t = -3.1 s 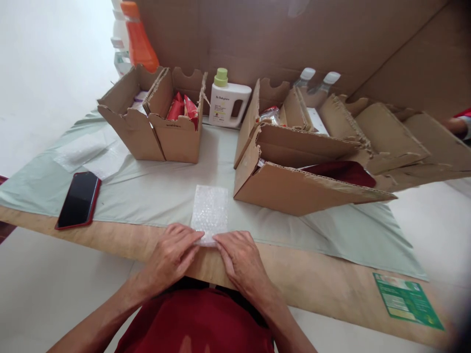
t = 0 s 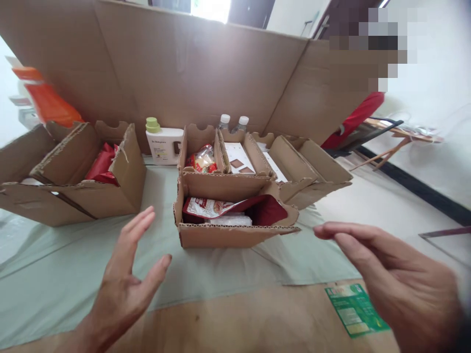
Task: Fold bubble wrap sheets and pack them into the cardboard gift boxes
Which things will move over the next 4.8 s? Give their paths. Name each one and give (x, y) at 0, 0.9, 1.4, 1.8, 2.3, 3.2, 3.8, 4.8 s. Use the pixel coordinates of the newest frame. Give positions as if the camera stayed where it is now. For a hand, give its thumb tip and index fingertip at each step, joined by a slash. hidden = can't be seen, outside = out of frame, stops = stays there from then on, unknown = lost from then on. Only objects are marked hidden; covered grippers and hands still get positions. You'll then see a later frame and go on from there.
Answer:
bubble wrap sheet: (230, 222) (227, 269) (179, 242) (152, 227) (165, 187) (169, 158) stops
cardboard box with maroon and white pouch: (234, 216) (240, 252) (121, 263) (113, 249) (145, 197) (150, 172) stops
cardboard box with red snack bags: (99, 172) (99, 172) (99, 172) (99, 172) (99, 172) (101, 169) (164, 287) (227, 227)
left hand: (166, 251)/(157, 214) (166, 291)/(143, 232) outside/(53, 315) outside/(88, 324) (162, 282)/(141, 247) (93, 321)/(105, 295) (54, 340)/(53, 303) (149, 263)/(154, 236)
right hand: (315, 231)/(305, 223) (263, 285)/(271, 245) (181, 230)/(189, 198) (169, 207)/(174, 186) (183, 207)/(174, 205) (95, 191)/(86, 177) (228, 320)/(235, 258) unknown

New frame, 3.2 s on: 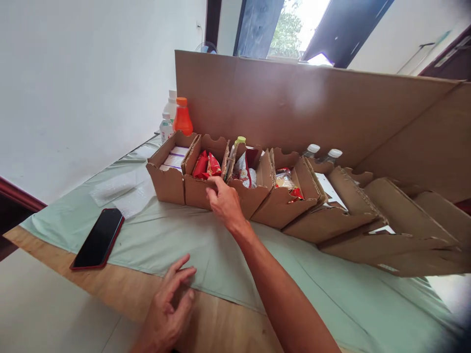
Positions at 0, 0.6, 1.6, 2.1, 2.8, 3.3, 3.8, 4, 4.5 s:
cardboard box with red snack bags: (205, 174) (251, 293) (312, 265) (337, 253) stops
bubble wrap sheet: (118, 186) (118, 186) (118, 186) (125, 184) (215, 291) (261, 319) (261, 332) (262, 335) (264, 308)
left hand: (189, 290)/(196, 273) (178, 289)/(171, 261) (232, 264)/(235, 241) (120, 188)/(117, 181) (200, 268)/(203, 266) (222, 291)/(232, 271) (231, 314)/(220, 276) (228, 313)/(221, 280) (213, 267)/(215, 243)
right hand: (210, 191)/(205, 179) outside/(346, 301) unknown

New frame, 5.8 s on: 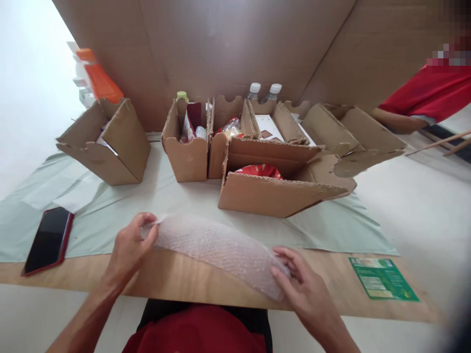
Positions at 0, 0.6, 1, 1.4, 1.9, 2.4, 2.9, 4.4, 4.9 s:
bubble wrap sheet: (217, 248) (198, 255) (192, 226) (193, 223) (191, 232) (192, 232) (196, 242) (269, 246) (300, 180)
left hand: (157, 222)/(157, 218) (160, 276)/(186, 252) (182, 249)/(180, 220) (184, 246)/(182, 219) (179, 253)/(184, 237) (174, 263)/(186, 248) (184, 260)/(190, 242) unknown
right hand: (270, 263)/(267, 250) (222, 298)/(209, 289) (223, 260)/(219, 242) (213, 260)/(203, 255) (217, 264)/(208, 257) (207, 258)/(197, 255) (209, 263)/(200, 252) (293, 249)/(289, 240) (307, 175)/(307, 178)

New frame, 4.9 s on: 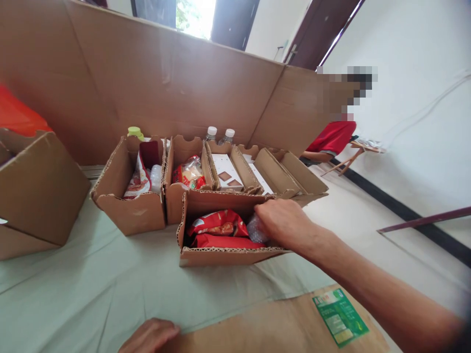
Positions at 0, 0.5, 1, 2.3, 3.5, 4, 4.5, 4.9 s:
cardboard box with red snack bags: (232, 230) (232, 230) (249, 271) (285, 248) (76, 334) (32, 334) outside (45, 192)
bubble wrap sheet: (257, 228) (258, 232) (278, 272) (303, 241) (123, 334) (91, 342) (45, 321) hidden
right hand: (262, 220)/(262, 223) (328, 236)/(321, 230) (280, 300)/(279, 259) (317, 261)/(312, 243) (170, 320)/(172, 275) (130, 334)/(123, 294) (104, 318)/(98, 279) (137, 264)/(126, 257)

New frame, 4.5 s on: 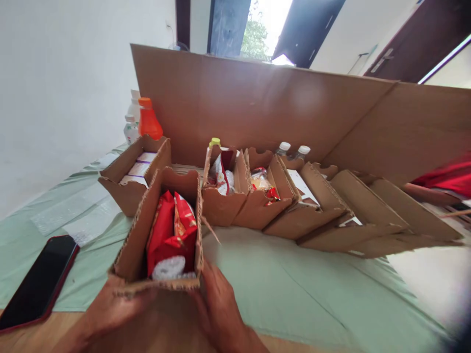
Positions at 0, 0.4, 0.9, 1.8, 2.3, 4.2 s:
cardboard box with red snack bags: (166, 245) (179, 181) stops
cardboard box with white and purple packs: (138, 175) (138, 175) (138, 175) (154, 239) (160, 254) (289, 241)
bubble wrap sheet: (92, 222) (92, 222) (92, 222) hidden hidden (126, 210)
left hand: (157, 284)/(144, 292) (167, 231)/(159, 236) (183, 225)/(185, 218) (157, 342)/(165, 337) (110, 275)/(119, 255) (109, 226)/(113, 228)
right hand: (194, 285)/(197, 253) (210, 253)/(202, 244) (207, 263)/(198, 258) (210, 272)/(203, 264) (186, 346)/(214, 284) (260, 319)/(254, 308)

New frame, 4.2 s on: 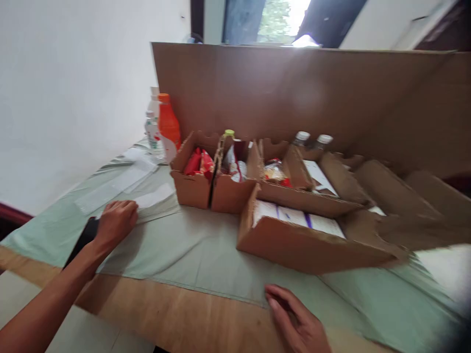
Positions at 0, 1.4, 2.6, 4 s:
bubble wrap sheet: (151, 198) (248, 305) (252, 303) (307, 326)
left hand: (137, 211)/(140, 214) (229, 307)/(241, 292) (214, 273)/(212, 249) (242, 295)/(261, 293)
right hand: (272, 302)/(266, 293) (249, 313)/(243, 286) (315, 304)/(309, 290) (394, 350)/(392, 317)

